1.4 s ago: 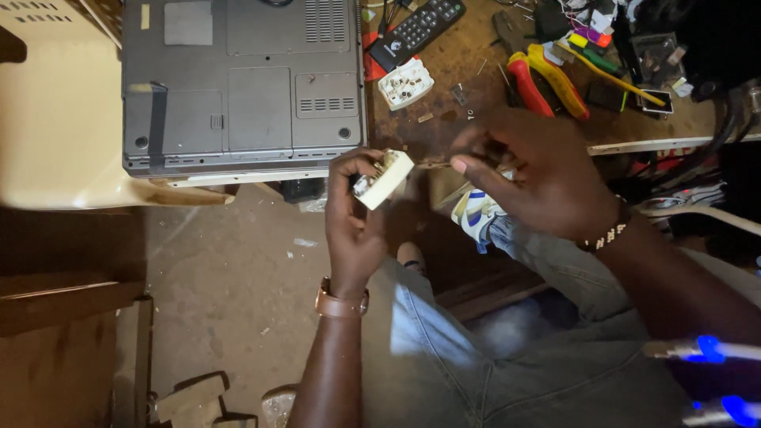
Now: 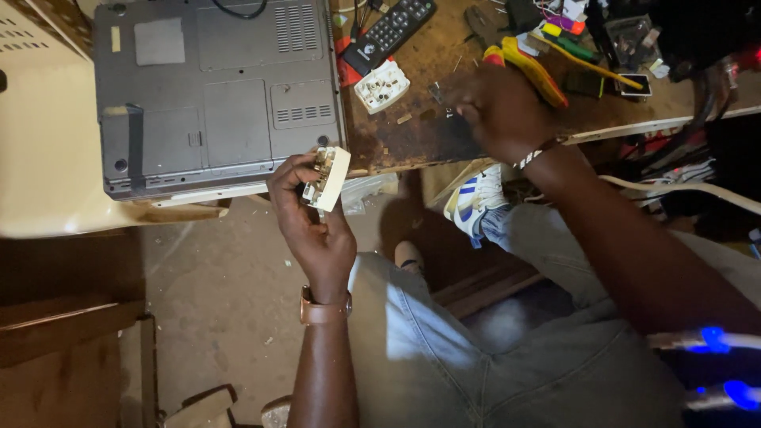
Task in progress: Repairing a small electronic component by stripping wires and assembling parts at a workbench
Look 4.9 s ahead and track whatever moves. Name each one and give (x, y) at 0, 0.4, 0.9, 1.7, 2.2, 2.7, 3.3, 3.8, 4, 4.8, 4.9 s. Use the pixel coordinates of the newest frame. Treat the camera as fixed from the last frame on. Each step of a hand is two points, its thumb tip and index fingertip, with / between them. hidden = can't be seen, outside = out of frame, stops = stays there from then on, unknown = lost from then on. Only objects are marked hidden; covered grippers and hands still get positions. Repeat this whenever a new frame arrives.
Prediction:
cream plastic electrical socket: (328, 178) (325, 179) (324, 179) (336, 183) (343, 181) (352, 181) (355, 181) (360, 187) (363, 187) (358, 195) (358, 194)
tiny metal screw: (449, 113) (449, 113) (449, 113) (407, 152) (369, 188) hidden hidden hidden hidden (367, 193) (368, 193)
left hand: (323, 188)/(320, 178) (321, 185)/(314, 177) (319, 189)/(313, 178) (348, 187)/(327, 182) (361, 189)/(334, 178) (370, 192)/(346, 177) (372, 191)/(342, 176) (366, 200)/(346, 181) (370, 199)/(349, 182) (361, 196)/(344, 180) (363, 195)/(345, 181)
right hand: (457, 106)/(448, 111) (453, 106)/(450, 103) (484, 95)/(476, 83) (444, 103)/(445, 105) (377, 186)/(372, 179) (370, 189)/(365, 187) (366, 187)/(367, 185) (367, 186)/(365, 160) (371, 182)/(368, 157) (369, 189)/(368, 171) (369, 189)/(368, 171)

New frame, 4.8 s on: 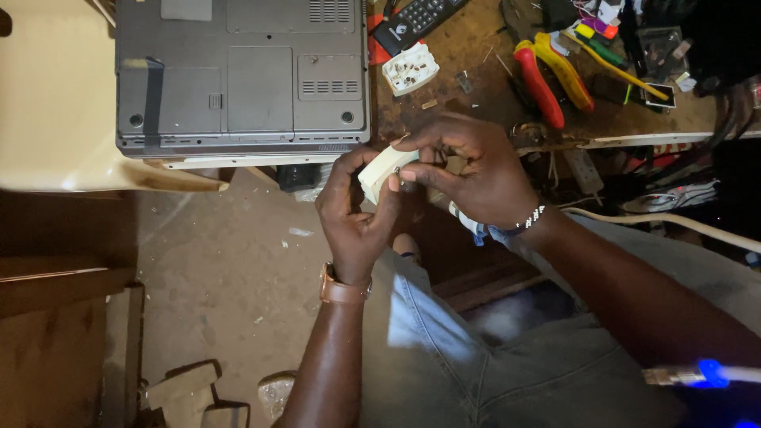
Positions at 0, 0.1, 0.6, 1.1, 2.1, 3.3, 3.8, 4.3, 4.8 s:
cream plastic electrical socket: (385, 171) (386, 170) (389, 170) (388, 174) (494, 215) (488, 220) (483, 214) (479, 203) (438, 189)
small black-handled screwdriver: (515, 82) (515, 82) (515, 82) (515, 82) (540, 60) (507, 162) (489, 150) (465, 143) hidden
left hand: (388, 173)/(372, 155) (389, 173)/(373, 157) (395, 177)/(376, 156) (392, 178)/(376, 161) (488, 230)/(487, 202) (485, 236)/(484, 204) (478, 229)/(471, 191) (478, 210)/(483, 173) (443, 205)/(434, 177)
right hand: (399, 166)/(399, 148) (399, 166)/(399, 148) (400, 162)/(400, 143) (403, 168)/(396, 145) (523, 75)/(524, 75) (489, 186)/(484, 182) (474, 165)/(485, 184) (454, 156)/(442, 127) (486, 92)/(480, 106)

